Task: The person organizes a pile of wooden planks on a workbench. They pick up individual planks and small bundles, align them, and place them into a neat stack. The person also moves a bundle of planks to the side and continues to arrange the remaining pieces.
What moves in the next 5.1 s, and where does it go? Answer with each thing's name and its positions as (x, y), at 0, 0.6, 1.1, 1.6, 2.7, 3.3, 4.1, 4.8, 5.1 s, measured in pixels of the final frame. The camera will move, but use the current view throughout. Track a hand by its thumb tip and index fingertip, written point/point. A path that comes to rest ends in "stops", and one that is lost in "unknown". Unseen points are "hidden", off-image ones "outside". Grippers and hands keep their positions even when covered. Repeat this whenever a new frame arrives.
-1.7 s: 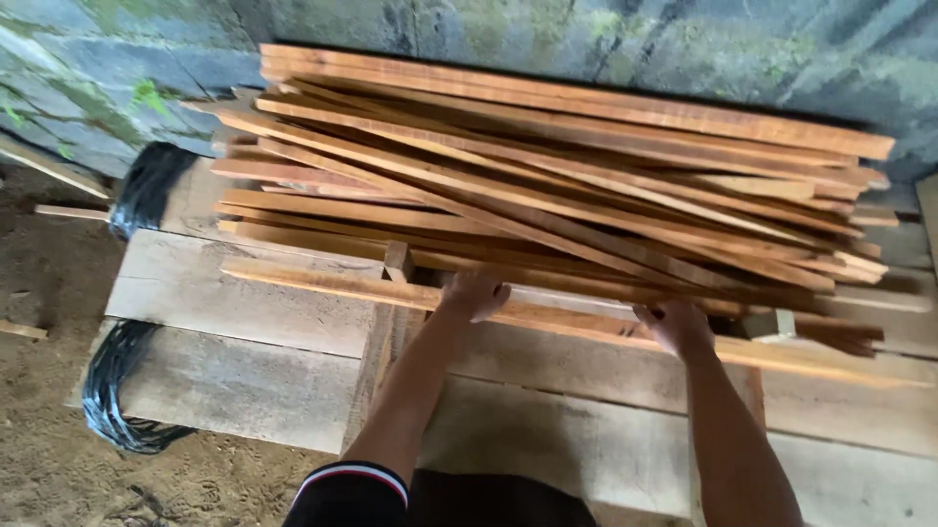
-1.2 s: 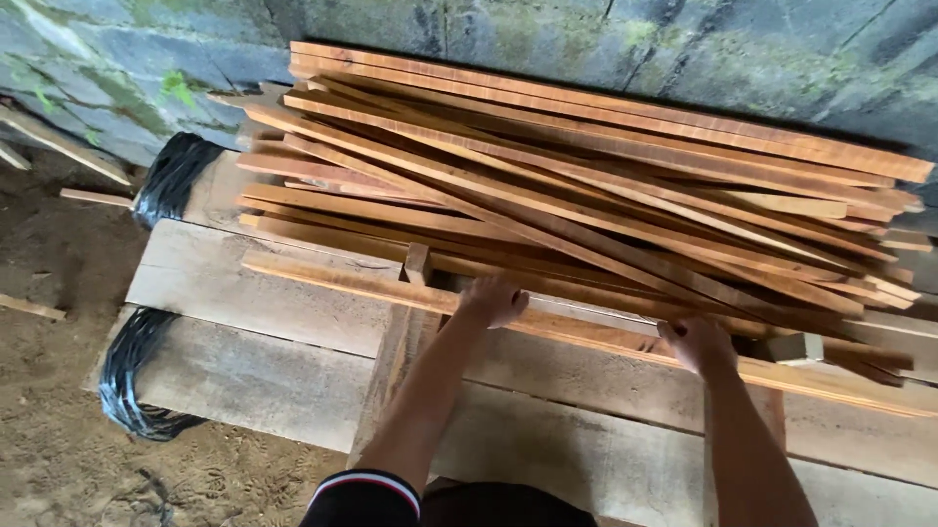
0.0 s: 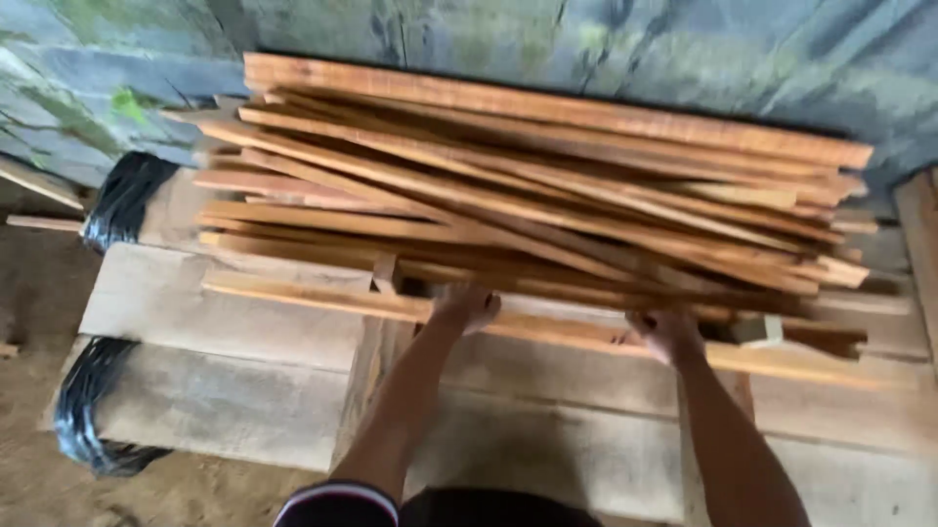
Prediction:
orange-brown wooden plank: (528, 285) (528, 285) (559, 292) (600, 291) (604, 291) (591, 289) (603, 299) (585, 417) (561, 410)
left hand: (498, 298)/(478, 313) (494, 291)/(487, 289) (493, 295)/(486, 273) (490, 298)/(481, 272) (494, 297)/(478, 274) (495, 293)/(478, 272) (487, 275)/(483, 256) (488, 396)/(488, 370) (483, 399)/(481, 370)
right hand: (631, 318)/(642, 328) (650, 305)/(666, 307) (634, 320)/(649, 301) (640, 317)/(656, 298) (639, 310)/(666, 299) (641, 313)/(668, 297) (672, 305)/(695, 290) (656, 422)/(678, 400) (636, 419)/(657, 398)

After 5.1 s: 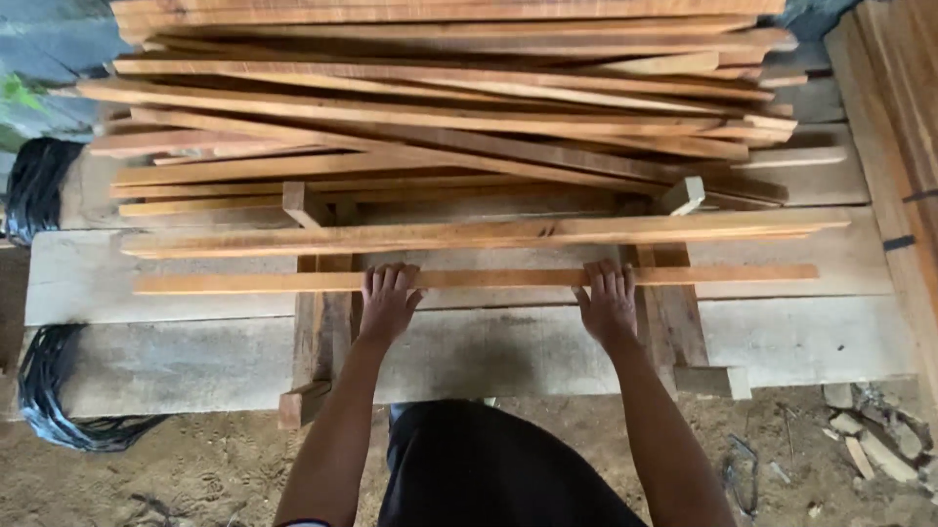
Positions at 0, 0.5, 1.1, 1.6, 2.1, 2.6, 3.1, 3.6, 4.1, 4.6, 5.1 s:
orange-brown wooden plank: (478, 278) (478, 272) (473, 252) stops
orange wooden plank with a dark knot near one end: (418, 113) (418, 113) (418, 113) (418, 113) (418, 113) (418, 113) (418, 113) (418, 113) (418, 113) (407, 116) (419, 133)
left hand: (423, 297)/(416, 269) (386, 282)/(384, 271) (379, 262)/(379, 250) (438, 258)/(436, 253) (420, 253)/(411, 224) (431, 218)/(417, 220) (413, 173)/(410, 199) (407, 170)/(399, 189) (409, 194)/(400, 202) (366, 112)/(357, 96) (369, 129)/(353, 104)
right hand: (573, 288)/(589, 263) (588, 281)/(602, 269) (586, 259)/(593, 246) (555, 262)/(574, 241) (538, 237)/(564, 235) (544, 233)/(555, 217) (553, 185)/(558, 187) (571, 171)/(576, 176) (556, 186)/(566, 187) (547, 143)/(561, 97) (548, 134)/(564, 122)

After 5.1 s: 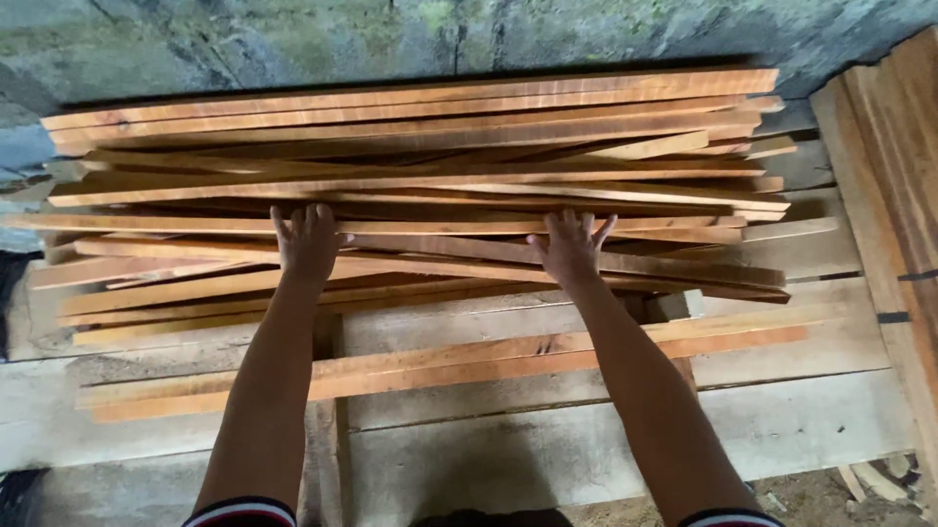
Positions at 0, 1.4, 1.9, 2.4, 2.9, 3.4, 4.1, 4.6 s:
orange wooden plank with a dark knot near one end: (396, 227) (425, 390) (457, 404) (460, 426) (459, 406) (457, 387) (456, 381) (472, 389)
left hand: (341, 239)/(321, 220) (376, 411)/(351, 394) (402, 432)/(378, 411) (375, 455)/(372, 441) (366, 437)/(363, 426) (364, 412)/(364, 412) (393, 399)/(393, 388) (414, 395)/(411, 388)
right hand: (533, 238)/(550, 224) (582, 400)/(598, 379) (576, 407)/(593, 385) (591, 430)/(601, 410) (606, 403)/(610, 389) (595, 386)/(600, 377) (574, 381)/(582, 379) (567, 385)/(568, 372)

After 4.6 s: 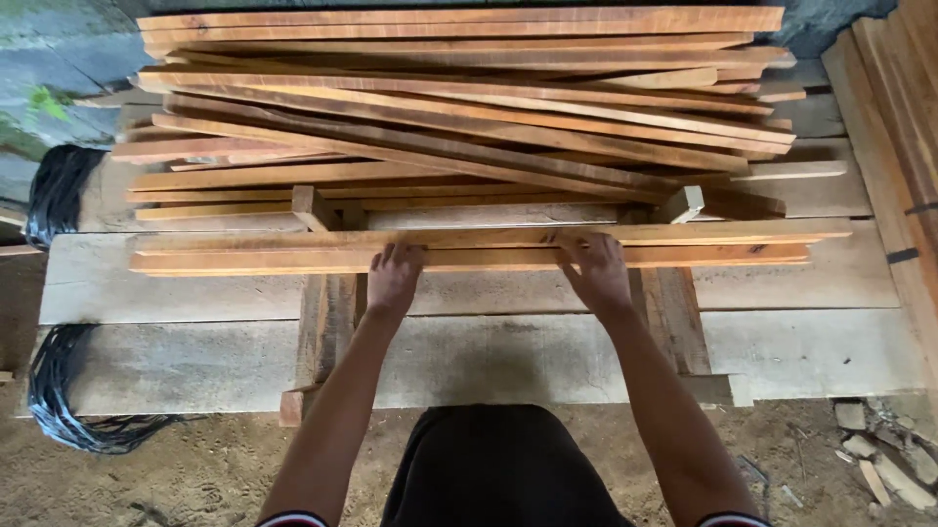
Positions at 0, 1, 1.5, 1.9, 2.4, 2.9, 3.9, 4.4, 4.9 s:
reddish saw-marked wooden plank: (454, 83) (454, 83) (454, 83) (454, 83) (454, 83) (454, 83) (447, 54) (462, 83) (462, 83)
long pale yellow wooden plank: (487, 107) (487, 107) (487, 107) (487, 107) (487, 107) (487, 107) (487, 107) (475, 121) (487, 127)
left hand: (420, 267)/(418, 256) (433, 266)/(431, 220) (442, 239)/(436, 220) (440, 232)/(438, 224) (434, 223)/(434, 224) (410, 150)/(399, 163) (419, 77)/(404, 68) (419, 121)/(403, 88) (407, 121)/(401, 100)
right hand: (559, 257)/(560, 241) (536, 248)/(548, 214) (538, 236)/(548, 223) (537, 229)/(547, 222) (537, 217)/(549, 224) (557, 161)/(566, 165) (557, 114)/(565, 104) (556, 130)/(571, 117) (544, 128)/(569, 86)

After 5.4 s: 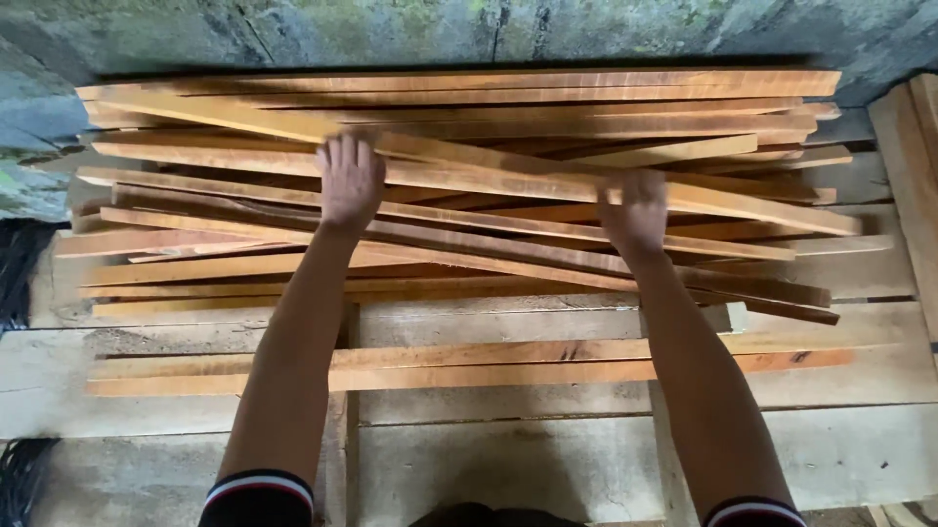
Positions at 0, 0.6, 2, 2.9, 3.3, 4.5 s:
tan wooden plank with a dark patch: (440, 214) (426, 207) (476, 402) (483, 414) (485, 382) (478, 379)
left hand: (380, 157)/(367, 149) (383, 197)/(368, 202) (394, 419)/(367, 397) (382, 439)/(367, 419) (386, 406)/(377, 390) (384, 397)/(372, 380)
right hand: (597, 186)/(615, 177) (594, 230)/(599, 220) (621, 421)/(643, 399) (631, 411)/(639, 402) (645, 390)/(648, 381) (637, 388)/(648, 377)

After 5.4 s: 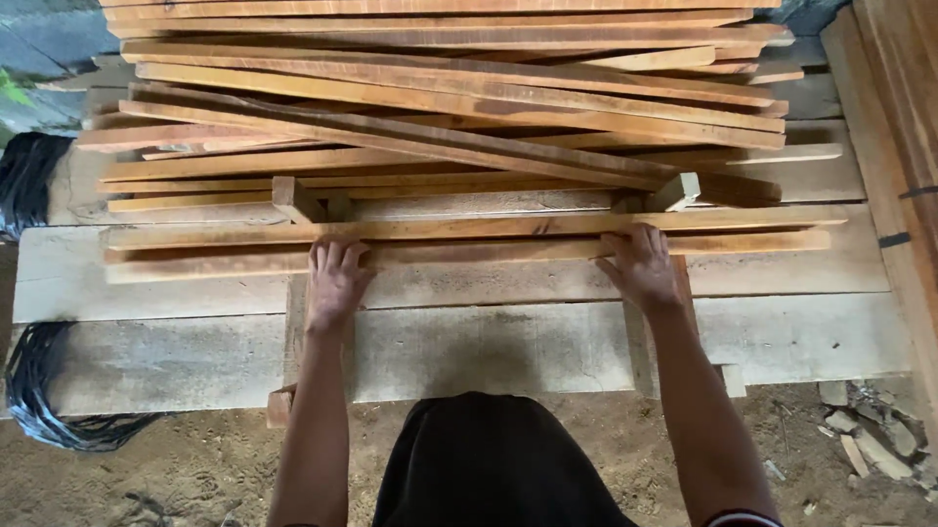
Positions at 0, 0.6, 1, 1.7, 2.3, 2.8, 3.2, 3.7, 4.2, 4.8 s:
tan wooden plank with a dark patch: (469, 253) (468, 244) (473, 241) (476, 248) (474, 239) (481, 238) (477, 247) stops
left hand: (384, 273)/(369, 247) (409, 260)/(393, 213) (397, 259)/(391, 234) (406, 262)/(387, 243) (402, 258)/(383, 216) (409, 250)/(381, 217) (390, 270)/(384, 222) (388, 266)/(381, 218) (414, 250)/(386, 220) (392, 218)/(383, 226)
right hand: (595, 260)/(607, 242) (564, 257)/(572, 205) (560, 257)/(578, 229) (564, 255)/(573, 233) (568, 248)/(580, 205) (573, 248)/(585, 204) (589, 263)/(588, 218) (569, 256)/(583, 212) (569, 251)/(584, 209) (582, 222)/(590, 221)

